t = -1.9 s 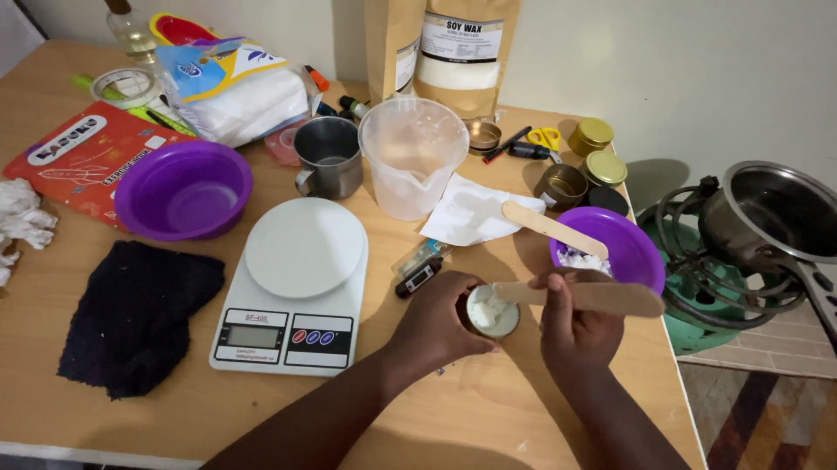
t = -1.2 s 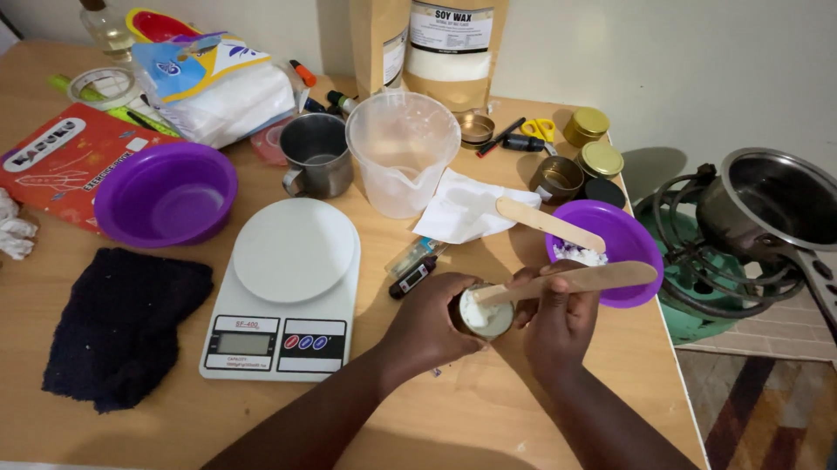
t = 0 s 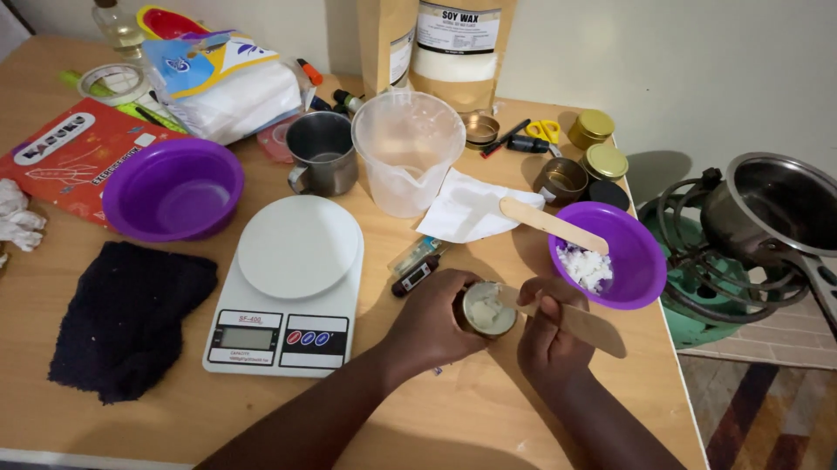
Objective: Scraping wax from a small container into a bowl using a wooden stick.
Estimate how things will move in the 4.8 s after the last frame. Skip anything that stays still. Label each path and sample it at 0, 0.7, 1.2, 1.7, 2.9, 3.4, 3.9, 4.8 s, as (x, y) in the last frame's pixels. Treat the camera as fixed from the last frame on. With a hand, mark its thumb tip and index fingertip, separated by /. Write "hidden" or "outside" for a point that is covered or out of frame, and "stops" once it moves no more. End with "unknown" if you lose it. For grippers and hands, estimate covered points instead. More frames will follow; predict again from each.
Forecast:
flat wooden stick: (560, 316) (563, 304) (564, 334) (563, 321) (561, 315) (567, 298) (567, 317) (569, 291)
left hand: (495, 332)/(483, 290) (488, 348)/(491, 287) (490, 355)/(479, 289) (487, 351)/(483, 289) (488, 346)/(479, 289) (482, 350)/(484, 283) (495, 345)/(479, 285) (482, 347)/(486, 281)
right hand: (551, 297)/(527, 299) (552, 297)/(530, 296) (540, 312)/(525, 310) (551, 309)/(528, 307) (552, 304)/(526, 298) (560, 296)/(534, 299) (546, 303)/(531, 298) (565, 289)/(537, 293)

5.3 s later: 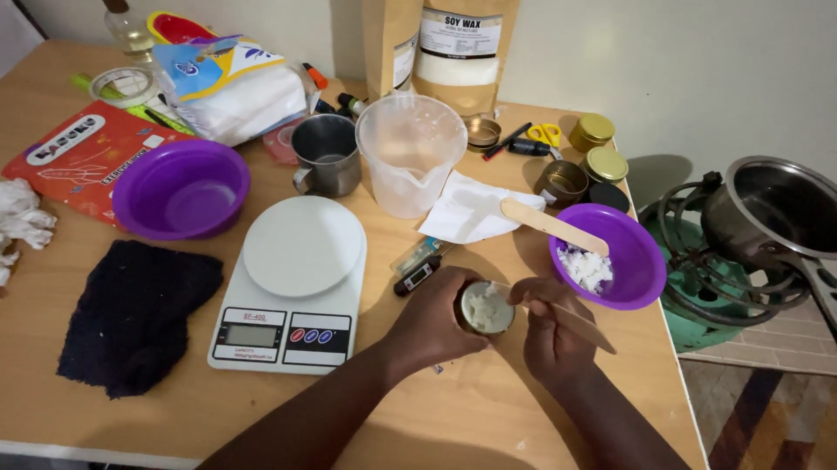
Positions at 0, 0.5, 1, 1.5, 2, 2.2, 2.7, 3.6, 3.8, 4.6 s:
flat wooden stick: (557, 315) (563, 312) (566, 296) (611, 307) (572, 287) (571, 281) (573, 267) (585, 292) (592, 300) (588, 280)
left hand: (490, 344)/(482, 282) (486, 349)/(489, 284) (489, 356)/(487, 276) (506, 350)/(487, 290) (497, 346)/(484, 287) (494, 346)/(484, 288) (492, 349)/(486, 284) (506, 363)/(481, 286) (502, 343)/(479, 294) (497, 351)/(494, 289)
right hand: (539, 301)/(522, 296) (544, 306)/(517, 303) (551, 280)/(526, 288) (658, 270)/(622, 318) (605, 243)/(564, 298) (604, 235)/(566, 288) (614, 217)/(586, 270) (616, 248)/(596, 293) (621, 257)/(601, 302) (630, 233)/(595, 281)

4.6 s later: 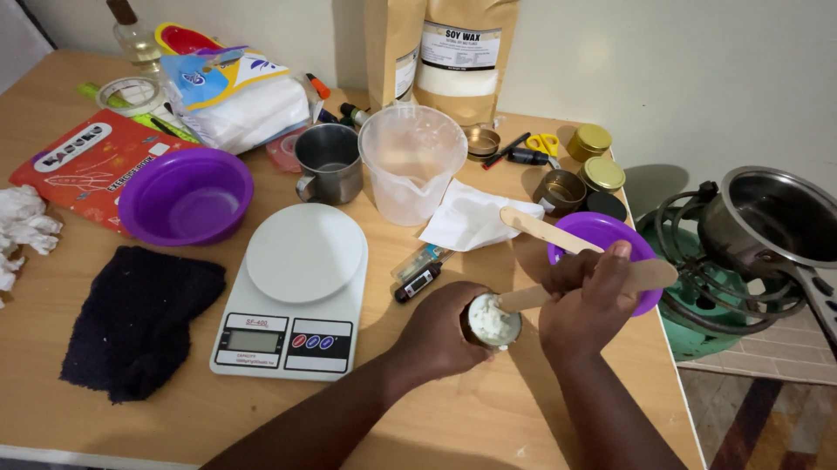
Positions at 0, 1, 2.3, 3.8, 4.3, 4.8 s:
flat wooden stick: (585, 287) (578, 294) (578, 304) (585, 301) (596, 307) (585, 308)
left hand: (495, 358)/(493, 297) (487, 382)/(491, 278) (503, 353)/(484, 299) (490, 396)/(484, 278) (494, 367)/(483, 274) (506, 355)/(485, 298)
right hand: (625, 241)/(591, 289) (624, 254)/(586, 298) (620, 271)/(569, 302) (628, 267)/(590, 306) (639, 277)/(591, 311) (625, 277)/(586, 297)

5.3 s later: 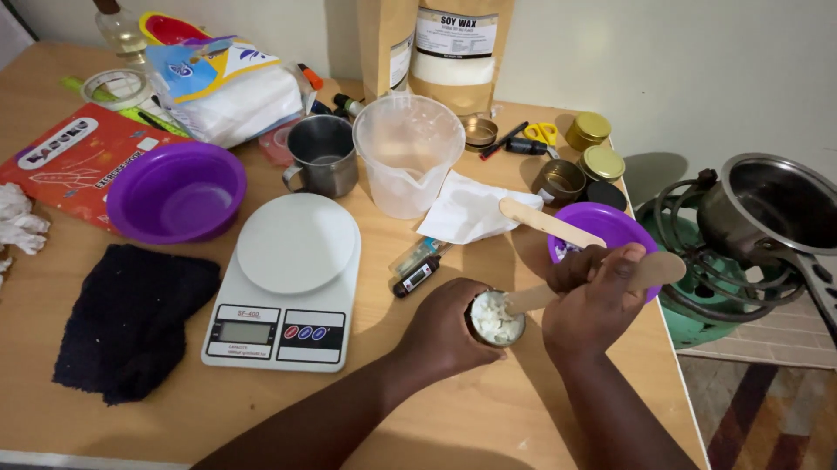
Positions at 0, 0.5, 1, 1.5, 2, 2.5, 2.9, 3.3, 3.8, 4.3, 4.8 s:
small round tin of wax: (496, 319) (498, 329) (504, 333) (606, 254) (660, 227) (665, 225) (659, 227) (654, 236) (669, 230) (665, 235) (649, 243)
flat wooden stick: (591, 285) (570, 268) (587, 288) (708, 278) (709, 280) (713, 282) (705, 290) (730, 288) (715, 292) (723, 300) (733, 282)
left hand: (502, 355)/(493, 294) (496, 376)/(509, 301) (499, 369)/(505, 294) (575, 268)/(591, 199) (622, 253)/(636, 194) (591, 202)/(643, 196) (588, 207)/(649, 193) (587, 226)/(648, 208) (583, 207)/(654, 200) (581, 212)/(648, 211) (597, 215)/(650, 215)
right hand: (637, 248)/(602, 278) (620, 223)/(584, 263) (621, 249)/(589, 295) (710, 255)/(679, 271) (720, 262)/(702, 272) (717, 266)/(707, 275) (701, 264)/(687, 280) (734, 270)/(717, 277) (706, 270)/(697, 287) (731, 270)/(694, 273) (737, 261)/(697, 262)

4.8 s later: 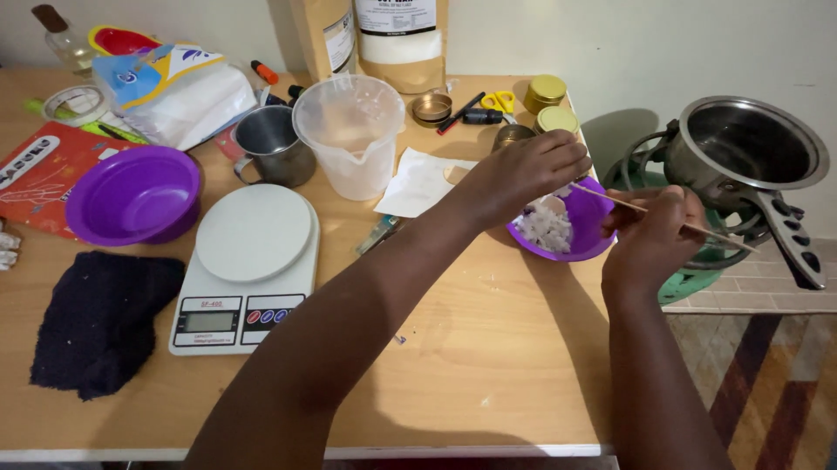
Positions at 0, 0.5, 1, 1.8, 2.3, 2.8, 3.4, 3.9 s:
small round tin of wax: (555, 183) (558, 182) (564, 186) (564, 153) (486, 246) (433, 298) stops
flat wooden stick: (660, 217) (656, 222) (658, 223) (664, 211) (651, 210) stops
flat wooden stick: (458, 175) (458, 175) (458, 175) (458, 175) (458, 175) (458, 175) (484, 146) (516, 163)
left hand: (539, 170)/(586, 163) (538, 168)/(591, 164) (554, 168)/(594, 165) (518, 156)/(579, 134) (491, 281)/(478, 236) (485, 248)/(456, 208) (461, 128)/(443, 171) (503, 153)/(478, 199)
right hand: (662, 196)/(626, 202) (650, 198)/(629, 220) (668, 196)/(632, 210) (693, 176)/(652, 209) (679, 169)/(633, 203) (667, 167)/(624, 197) (676, 168)/(635, 197) (671, 171)/(637, 192)

